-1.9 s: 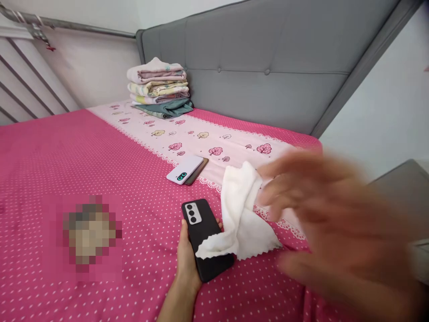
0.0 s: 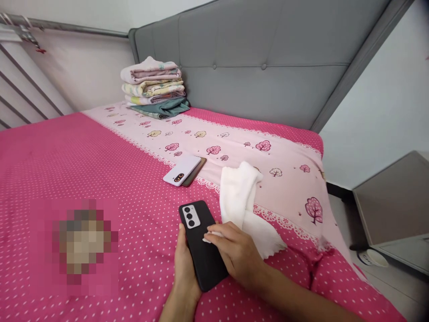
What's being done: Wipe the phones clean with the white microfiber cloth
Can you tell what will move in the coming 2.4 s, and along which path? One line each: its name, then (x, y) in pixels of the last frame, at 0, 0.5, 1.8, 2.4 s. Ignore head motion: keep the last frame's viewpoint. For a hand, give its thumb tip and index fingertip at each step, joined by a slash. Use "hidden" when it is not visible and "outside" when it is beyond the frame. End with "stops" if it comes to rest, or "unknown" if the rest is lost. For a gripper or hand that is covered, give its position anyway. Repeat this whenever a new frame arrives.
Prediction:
right hand: (218, 241)/(203, 237) (215, 260)/(200, 266) (214, 261)/(200, 264) (218, 243)/(207, 236)

